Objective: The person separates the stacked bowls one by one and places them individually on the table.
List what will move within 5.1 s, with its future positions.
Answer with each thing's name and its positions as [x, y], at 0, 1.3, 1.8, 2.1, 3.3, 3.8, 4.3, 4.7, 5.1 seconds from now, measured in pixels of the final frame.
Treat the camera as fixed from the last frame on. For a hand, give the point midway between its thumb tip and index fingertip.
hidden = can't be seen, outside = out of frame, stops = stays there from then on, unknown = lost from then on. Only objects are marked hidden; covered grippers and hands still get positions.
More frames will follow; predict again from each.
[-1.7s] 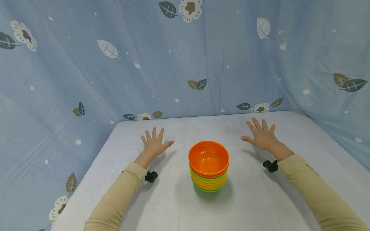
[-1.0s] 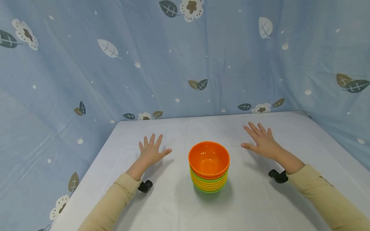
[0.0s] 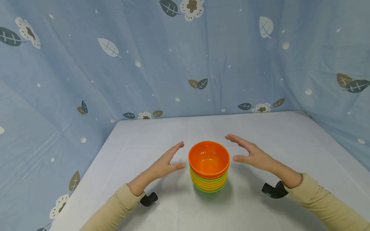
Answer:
orange plastic bowl: [209, 158] [209, 158] [209, 158] [209, 158] [214, 150] [221, 142] [231, 132] [240, 126] [248, 119]
left hand: [183, 154] [197, 167] stops
right hand: [229, 147] [216, 155] [214, 156] [214, 157] [220, 149] [228, 141] [239, 131] [247, 125] [256, 118]

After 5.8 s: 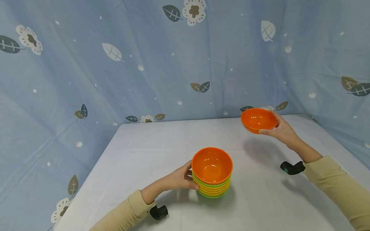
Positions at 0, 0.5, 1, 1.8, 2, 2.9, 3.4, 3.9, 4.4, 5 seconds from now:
orange plastic bowl: [259, 121] [264, 120] [266, 122] [270, 127] [270, 128] [273, 130] stops
right hand: [266, 120] [269, 119] [270, 120] [275, 125] [277, 125] [279, 130] [283, 130] [280, 124] [271, 125] [252, 136]

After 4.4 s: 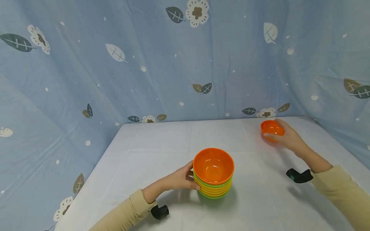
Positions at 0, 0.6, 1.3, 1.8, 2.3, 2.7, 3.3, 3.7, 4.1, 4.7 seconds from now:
orange plastic bowl: [213, 166] [213, 166] [213, 166] [213, 166] [213, 166] [213, 165] [213, 165] [214, 162] [215, 157] [220, 148]
right hand: [272, 126] [253, 136] [231, 154] [222, 162] [219, 164] [218, 165] [218, 164] [219, 161] [221, 156] [226, 147]

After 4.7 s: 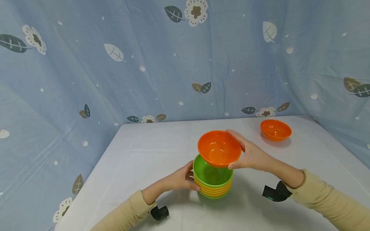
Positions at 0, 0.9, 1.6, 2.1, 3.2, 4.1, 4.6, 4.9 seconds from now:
orange plastic bowl: [220, 149] [225, 132] [228, 129] [229, 129] [232, 132] stops
right hand: [226, 148] [231, 131] [232, 128] [234, 128] [237, 131] [237, 131] [240, 132] [241, 137]

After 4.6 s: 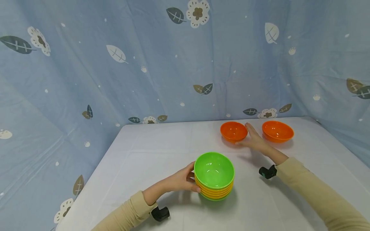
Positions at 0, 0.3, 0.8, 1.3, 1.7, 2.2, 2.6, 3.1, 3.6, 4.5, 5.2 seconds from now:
green plastic bowl: [214, 170] [214, 170] [214, 170] [214, 170] [214, 170] [214, 170] [214, 170] [214, 171] [214, 171] [211, 166] [208, 159]
left hand: [202, 176] [202, 176] [201, 174] [198, 173] [196, 169] [199, 166] [205, 169] [206, 170] [206, 169] [203, 163] [200, 157]
right hand: [241, 133] [242, 138] [239, 149] [231, 164] [228, 173] [225, 177] stops

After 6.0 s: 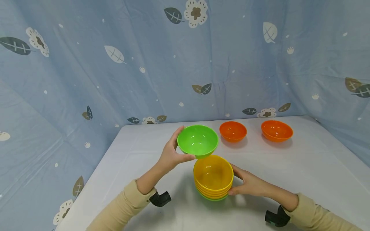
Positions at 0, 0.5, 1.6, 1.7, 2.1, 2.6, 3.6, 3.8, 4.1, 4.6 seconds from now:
green plastic bowl: [198, 141] [193, 133] [192, 127] [191, 127] [190, 127] [190, 131] [192, 135] stops
left hand: [188, 140] [185, 132] [185, 126] [184, 125] [183, 126] [184, 129] [186, 133] [186, 133] stops

